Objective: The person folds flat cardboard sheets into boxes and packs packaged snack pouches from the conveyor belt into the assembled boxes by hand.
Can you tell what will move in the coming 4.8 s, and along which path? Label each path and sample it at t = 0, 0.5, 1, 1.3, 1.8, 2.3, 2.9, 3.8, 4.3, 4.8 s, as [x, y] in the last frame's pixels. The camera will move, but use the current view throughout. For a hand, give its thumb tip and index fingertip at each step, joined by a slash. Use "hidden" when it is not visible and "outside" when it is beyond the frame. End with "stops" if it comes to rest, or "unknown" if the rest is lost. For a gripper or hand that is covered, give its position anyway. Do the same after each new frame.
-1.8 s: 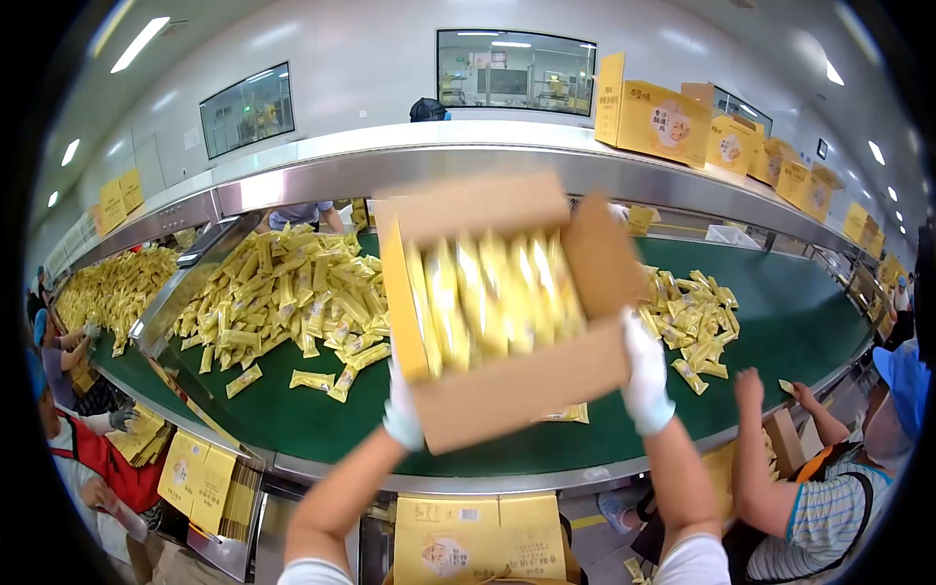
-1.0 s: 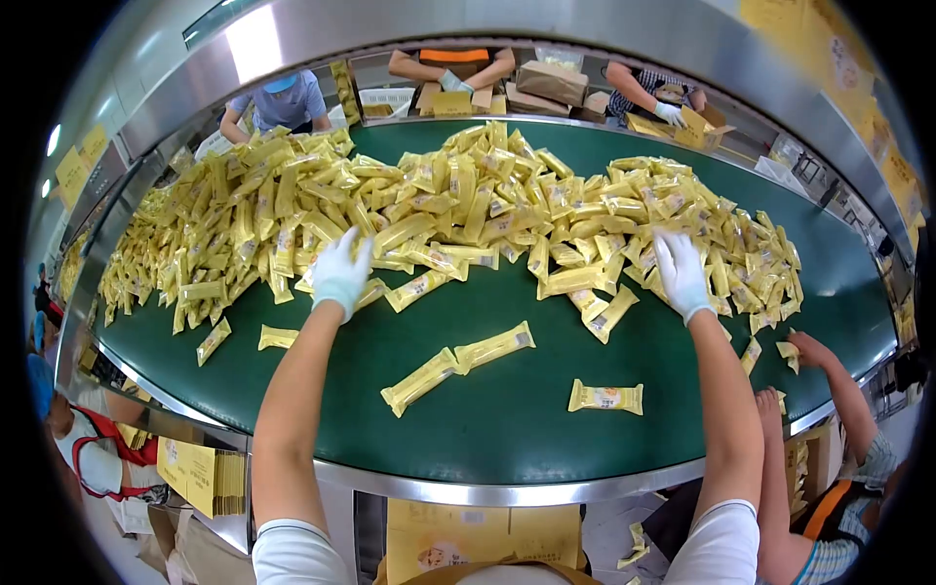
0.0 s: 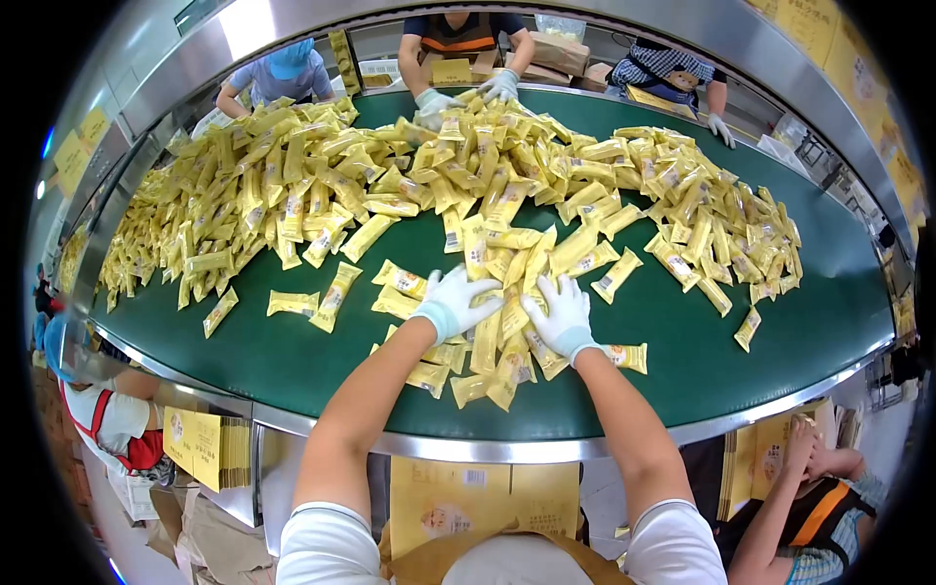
yellow cardboard box: [484, 502] [481, 509] [481, 550] [524, 569] [498, 574] outside outside [515, 580] [500, 582] [474, 575]
yellow snack pouch: [472, 388] [472, 388] [472, 388] [472, 388] [485, 382] [561, 451] [718, 436] outside hidden hidden
left hand: [499, 303]/[494, 284] [414, 471]/[384, 456] [336, 536]/[367, 516] outside [499, 406]/[489, 421] [499, 530]/[501, 534] outside/[525, 575] [461, 572]/[509, 547] outside/[504, 561] outside/[498, 576]
right hand: [524, 303]/[541, 277] [567, 475]/[589, 471] [628, 520]/[634, 482] [654, 504]/[655, 467] [628, 528]/[645, 487] [645, 505]/[593, 498] [732, 500]/[725, 480] outside [597, 551]/[627, 521] [524, 564]/[577, 528]

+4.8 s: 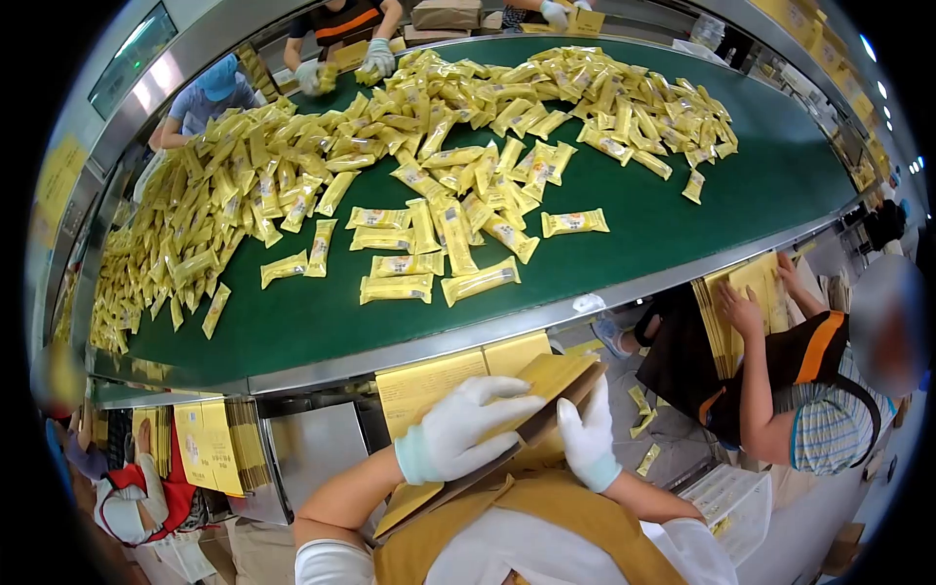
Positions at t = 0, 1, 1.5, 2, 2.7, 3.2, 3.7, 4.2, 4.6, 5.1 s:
yellow cardboard box: [515, 424] [446, 420] [454, 406] [485, 408] [463, 418] [443, 421] stops
bunch of yellow snack pouches: hidden hidden hidden hidden hidden hidden hidden [333, 327] [354, 276] [364, 286]
bunch of yellow snack pouches: hidden hidden hidden hidden hidden hidden hidden [513, 258] [485, 231] [490, 252]
loose heap of yellow snack pouches: [453, 219] [453, 219] [453, 219] [453, 219] [453, 219] [453, 219] [440, 232] hidden hidden hidden
left hand: [507, 440]/[536, 404] [429, 398]/[420, 370] [460, 463]/[450, 375] [400, 419]/[446, 394] [398, 424]/[403, 411] [394, 319]/[383, 281] [411, 275]/[419, 241] [346, 358]/[343, 312] [355, 293]/[339, 270] [371, 299]/[355, 283]
right hand: [558, 403]/[593, 356] [491, 477]/[483, 395] [502, 388]/[510, 338] [550, 378]/[552, 335] [490, 401]/[507, 352] [536, 273]/[541, 246] [469, 230]/[489, 201] [516, 290]/[506, 242] [478, 230]/[492, 207] [505, 263]/[506, 250]

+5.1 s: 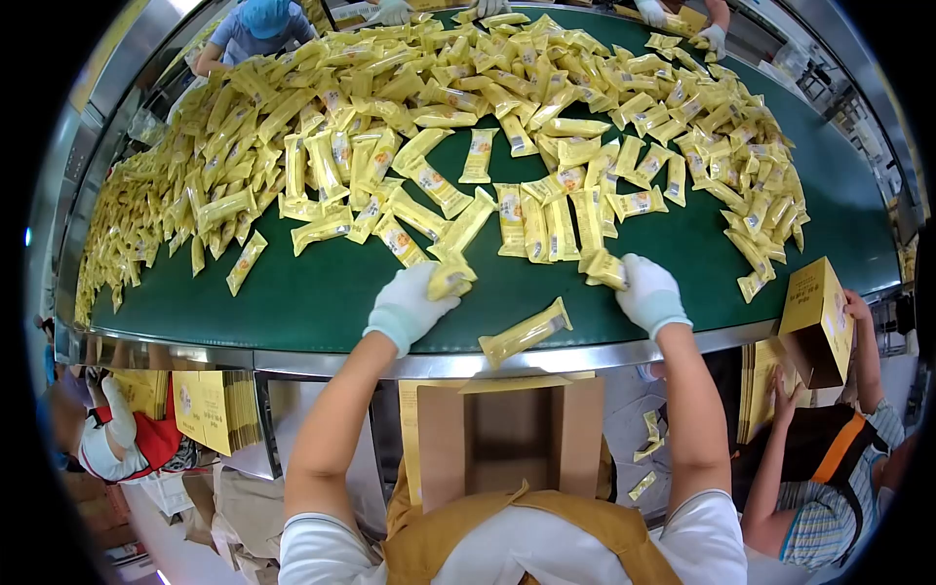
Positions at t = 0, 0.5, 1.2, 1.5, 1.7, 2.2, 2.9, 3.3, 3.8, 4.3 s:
bunch of yellow snack pouches: [449, 278] [483, 206] [441, 287] [370, 276] [368, 251] [418, 302] [351, 319] [477, 459] [460, 428] [457, 411]
bunch of yellow snack pouches: [604, 269] [508, 349] [565, 302] [500, 221] [490, 218] [517, 300] [534, 359] [482, 469] [492, 448] [470, 457]
left hand: [458, 297]/[437, 271] [474, 229]/[466, 202] [454, 323]/[422, 253] [397, 283]/[384, 259] [383, 230]/[374, 229] [435, 337]/[405, 283] [382, 362]/[335, 275] [484, 501]/[480, 396] [478, 433]/[494, 398] [434, 454]/[467, 418]
right hand: [618, 286]/[621, 271] [535, 338]/[526, 328] [563, 343]/[583, 286] [460, 215]/[495, 215] [448, 210]/[495, 216] [511, 343]/[514, 284] [518, 444]/[506, 342] [469, 485]/[436, 453] [476, 485]/[462, 456] [494, 456]/[481, 444]

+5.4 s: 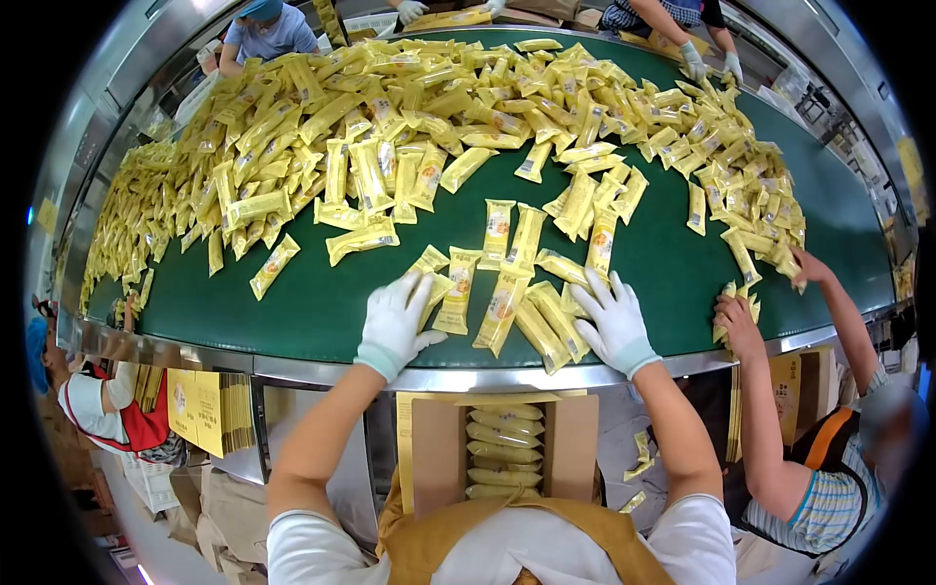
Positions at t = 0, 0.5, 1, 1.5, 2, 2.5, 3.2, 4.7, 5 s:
bunch of yellow snack pouches: [430, 292] [459, 283] [504, 292] [462, 312] [445, 314] [402, 300] [335, 326] [441, 424] [441, 424]
bunch of yellow snack pouches: [563, 319] [557, 319] [533, 319] [554, 326] [568, 281] [560, 326] [582, 383] [453, 473] [453, 473]
left hand: [441, 339]/[436, 281] [465, 296]/[438, 269] [509, 320]/[477, 292] [468, 340]/[453, 283] [441, 354]/[424, 284] [396, 341]/[397, 272] [327, 319]/[352, 298] [301, 245]/[290, 230] [371, 229]/[346, 207]
right hand: [579, 324]/[577, 287] [575, 330]/[584, 308] [536, 346]/[554, 325] [556, 360]/[580, 309] [561, 313]/[592, 274] [562, 368]/[573, 308] [571, 440]/[559, 354] [607, 261]/[616, 241] [522, 216]/[553, 188]

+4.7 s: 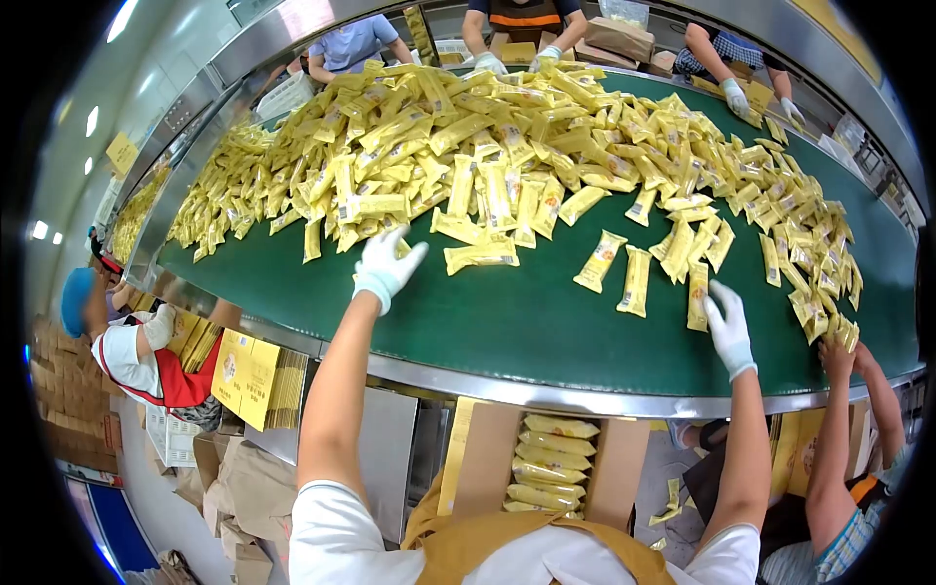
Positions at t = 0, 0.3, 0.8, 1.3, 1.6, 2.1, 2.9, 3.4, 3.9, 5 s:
bunch of yellow snack pouches: hidden hidden [511, 344] [509, 347] [507, 356] [481, 312] [483, 336] [432, 349] [465, 421] [419, 377]
bunch of yellow snack pouches: hidden hidden [626, 320] [618, 334] [619, 347] [647, 310] [651, 343] [502, 498] [494, 510] [494, 510]
yellow snack pouch: [600, 260] [600, 260] [600, 260] [600, 260] [600, 260] [600, 260] [600, 260] [600, 260] [600, 260] [570, 291]
left hand: [428, 249]/[413, 234] [497, 247]/[470, 222] [507, 355]/[511, 318] [504, 363]/[503, 335] [493, 363]/[500, 338] [467, 318]/[474, 297] [478, 355]/[473, 313] [410, 321]/[454, 315] [441, 401]/[488, 370] [401, 351]/[453, 331]
right hand: [704, 303]/[711, 287] [633, 255]/[659, 233] [608, 353]/[618, 308] [619, 355]/[633, 327] [621, 362]/[633, 337] [648, 332]/[665, 310] [645, 347]/[659, 327] [517, 514]/[516, 488] [503, 485]/[526, 470] [556, 315]/[573, 304]

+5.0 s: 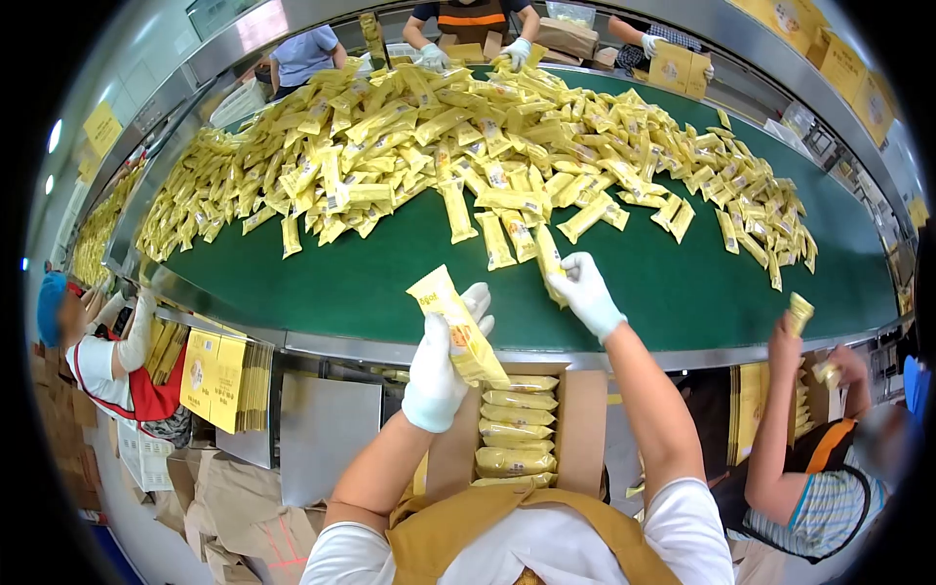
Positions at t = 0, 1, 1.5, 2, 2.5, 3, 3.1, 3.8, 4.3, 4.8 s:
yellow cardboard box: [518, 431] [518, 431] [518, 431] [503, 436] [519, 364] outside outside hidden hidden hidden
bunch of yellow snack pouches: [458, 328] [505, 423] [500, 436] [499, 450] [511, 377] hidden hidden hidden hidden hidden
loose heap of yellow snack pouches: hidden hidden hidden hidden hidden hidden [513, 163] [521, 197] [511, 249] [500, 266]
left hand: [431, 311]/[471, 292] [508, 483]/[510, 462] [499, 500]/[503, 482] [450, 439]/[452, 433] [499, 440]/[457, 384] outside outside [486, 168]/[466, 159] [488, 212]/[479, 191] [406, 366]/[394, 367]
right hand: [549, 282]/[561, 272] [537, 440]/[530, 411] [516, 464]/[514, 440] [526, 391]/[537, 382] [595, 349]/[606, 363] unknown

